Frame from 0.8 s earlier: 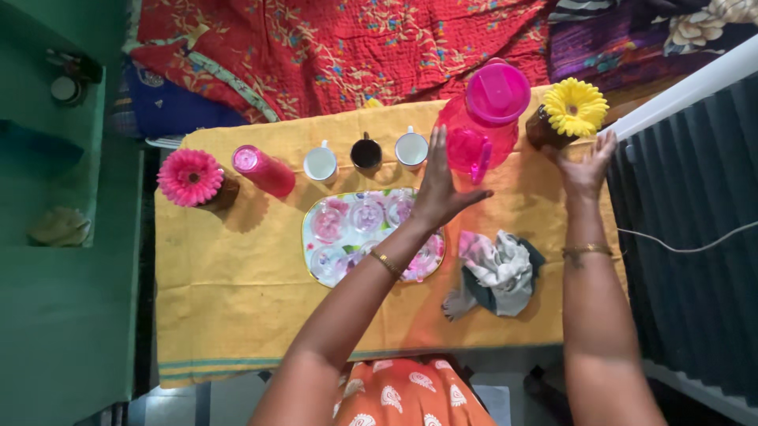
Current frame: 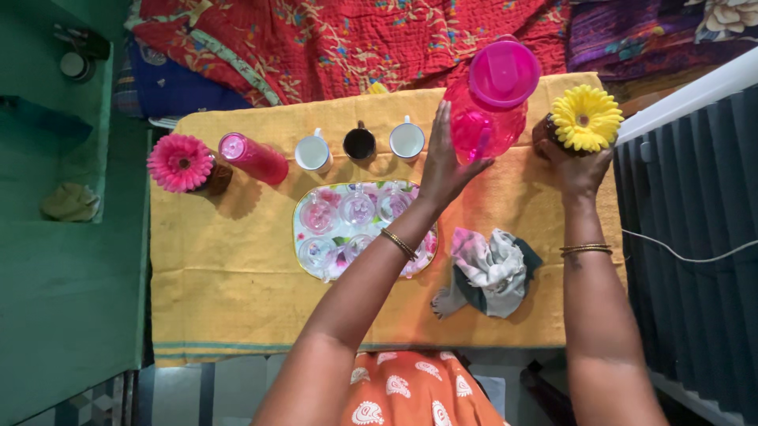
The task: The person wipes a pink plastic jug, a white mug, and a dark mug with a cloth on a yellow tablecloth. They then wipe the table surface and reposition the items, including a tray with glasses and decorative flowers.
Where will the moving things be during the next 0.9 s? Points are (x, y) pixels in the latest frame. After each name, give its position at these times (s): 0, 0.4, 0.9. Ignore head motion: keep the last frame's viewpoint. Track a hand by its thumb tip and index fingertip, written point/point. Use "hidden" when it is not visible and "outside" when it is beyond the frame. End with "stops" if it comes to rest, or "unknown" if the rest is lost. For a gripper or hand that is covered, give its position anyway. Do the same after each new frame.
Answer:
yellow flower in brown vase: (577, 124) (578, 127) (563, 138)
left hand: (495, 159)/(445, 102) (496, 169)/(445, 107) (290, 237)/(277, 225)
right hand: (540, 142)/(587, 119) (544, 147)/(588, 122) (444, 242)/(451, 224)

